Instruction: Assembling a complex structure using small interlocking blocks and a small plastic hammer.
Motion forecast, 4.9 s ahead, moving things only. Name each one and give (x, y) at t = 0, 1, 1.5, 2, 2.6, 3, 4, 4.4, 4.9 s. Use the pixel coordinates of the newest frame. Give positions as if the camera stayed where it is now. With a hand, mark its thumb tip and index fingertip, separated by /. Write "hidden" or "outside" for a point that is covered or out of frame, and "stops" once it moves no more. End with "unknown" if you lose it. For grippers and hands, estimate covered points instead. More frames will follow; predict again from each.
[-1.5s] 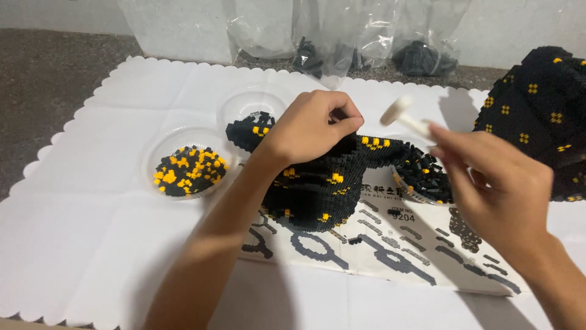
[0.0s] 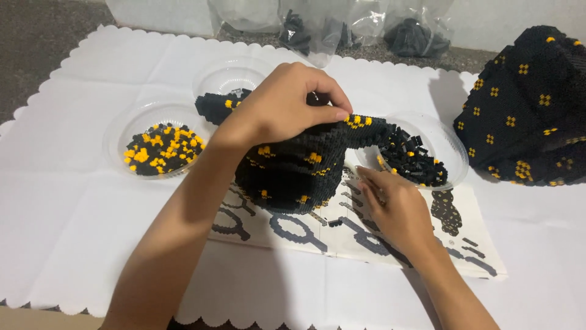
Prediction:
tiny black block: hidden hidden hidden hidden hidden hidden (399, 157) (421, 109) hidden
left hand: (339, 118)/(346, 111) (339, 109)/(340, 107) (340, 113)/(343, 110) (340, 111)/(343, 108) (342, 111)/(343, 108) (345, 109)/(344, 107) (345, 112)/(344, 109) (342, 97)/(350, 94) (343, 109)/(347, 105)
right hand: (363, 188)/(362, 172) (365, 192)/(361, 172) (360, 195)/(363, 176) (357, 194)/(361, 176) (427, 145)/(419, 139) (409, 172)/(399, 155) (415, 162)/(409, 129) (425, 116)/(442, 79) (355, 115)/(368, 86)

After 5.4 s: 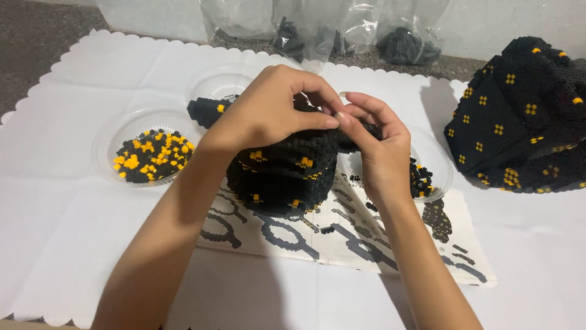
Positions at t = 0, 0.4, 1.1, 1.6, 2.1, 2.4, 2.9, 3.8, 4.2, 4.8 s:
right hand: (343, 119)/(348, 97) (345, 122)/(345, 103) (346, 123)/(350, 104) (351, 117)/(347, 106) (359, 115)/(346, 106) (360, 116)/(346, 108) (361, 116)/(346, 111) (358, 118)/(346, 109) stops

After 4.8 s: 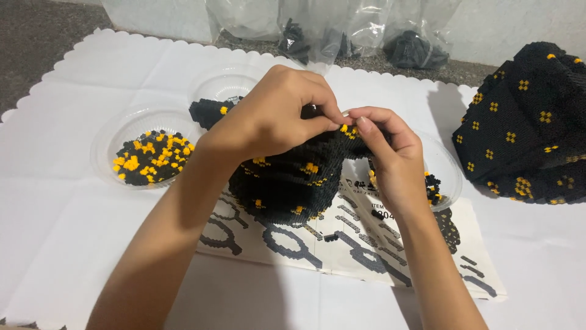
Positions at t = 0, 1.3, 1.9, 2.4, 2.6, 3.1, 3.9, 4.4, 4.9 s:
small white plastic hammer: (362, 208) (362, 208) (362, 208) (362, 208) (356, 198) (379, 217) (375, 107) (383, 104) (411, 78)
left hand: (333, 126)/(337, 122) (331, 128)/(329, 125) (335, 126)/(333, 126) (324, 108)/(337, 106) (324, 109)/(338, 110) (327, 112)/(339, 112) (331, 127)/(329, 120) stops
right hand: (363, 124)/(353, 115) (363, 123)/(353, 115) (363, 125)/(355, 111) (370, 203)/(386, 167) (366, 222)/(369, 199) (418, 242)/(406, 232) (420, 135)/(411, 121) (434, 138)/(424, 114) (461, 126)/(455, 92)

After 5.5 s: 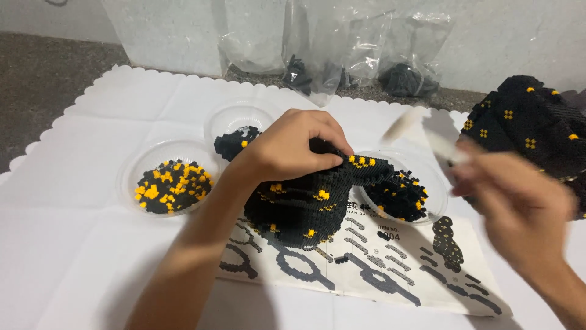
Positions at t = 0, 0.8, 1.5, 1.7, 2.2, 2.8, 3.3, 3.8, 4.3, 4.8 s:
small white plastic hammer: (426, 136) (376, 153) (386, 161) (391, 158) (384, 157) (409, 135) (417, 171) (367, 244) (356, 239) (356, 239)
short black block strip: (341, 260) (341, 260) (341, 260) (341, 260) (341, 260) (341, 260) (341, 260) (341, 260) (345, 205) (351, 144)
left hand: (333, 163)/(347, 156) (336, 162)/(342, 152) (336, 162)/(344, 151) (335, 161)/(345, 152) (336, 162)/(345, 153) (333, 162)/(344, 153) (334, 161)/(344, 152) (336, 161)/(345, 152) (333, 164)/(345, 151) (343, 145)/(350, 133)
right hand: (470, 179)/(460, 167) (419, 189)/(408, 163) (434, 197)/(420, 173) (447, 195)/(429, 189) (427, 192)/(411, 167) (449, 169)/(439, 144) (450, 203)/(439, 188) (390, 266)/(386, 240) (374, 265)/(366, 257) (349, 152)/(362, 137)

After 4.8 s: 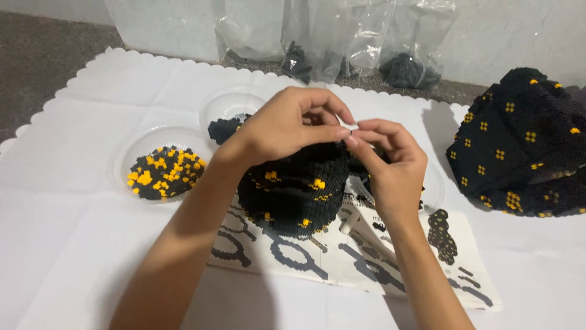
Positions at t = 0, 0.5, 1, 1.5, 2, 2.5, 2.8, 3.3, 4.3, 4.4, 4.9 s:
black and yellow hollow block structure with two arms: (294, 182) (294, 181) (295, 180) (286, 192) (282, 205) stops
short black block strip: (351, 133) (344, 121) (306, 50) (312, 205) hidden hidden hidden hidden hidden hidden hidden
left hand: (343, 134)/(350, 122) (342, 114)/(350, 114) (307, 62)/(324, 40) (308, 226)/(311, 190) (318, 247)/(322, 235) (325, 254)/(315, 252) (324, 254)/(315, 256) (322, 260)/(311, 267) (326, 259)/(315, 263) (325, 260)/(314, 263) (323, 258)/(321, 260)
right hand: (349, 141)/(362, 126) (336, 160)/(351, 120) (348, 175)/(341, 141) (340, 232)/(342, 183) (340, 253)/(340, 203) (339, 262)/(340, 212) (338, 261)/(338, 214) (339, 268)/(338, 221) stops

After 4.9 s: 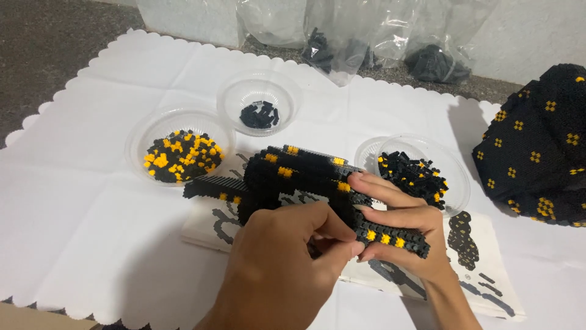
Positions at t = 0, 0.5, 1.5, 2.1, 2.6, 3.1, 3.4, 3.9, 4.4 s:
small white plastic hammer: hidden hidden (386, 228) (442, 159) (412, 110) (440, 83) (436, 100) (425, 118) (432, 116)
black and yellow hollow block structure with two arms: (299, 199) (302, 194) (324, 170) (321, 168) stops
left hand: (346, 254)/(343, 256) (353, 242)/(350, 226) (376, 180)/(370, 133) (379, 174)/(363, 132) (372, 158)/(363, 141) (370, 156)/(357, 154) (374, 158)/(358, 160) (380, 175)/(351, 151) (374, 174)/(352, 147)
right hand: (362, 266)/(365, 216) (364, 257)/(367, 207) (407, 258)/(409, 233) (484, 201)/(466, 169) (453, 140)/(435, 118) (474, 120)/(455, 94) (475, 135)/(450, 108) (471, 148)/(449, 129) (473, 151)/(449, 127)

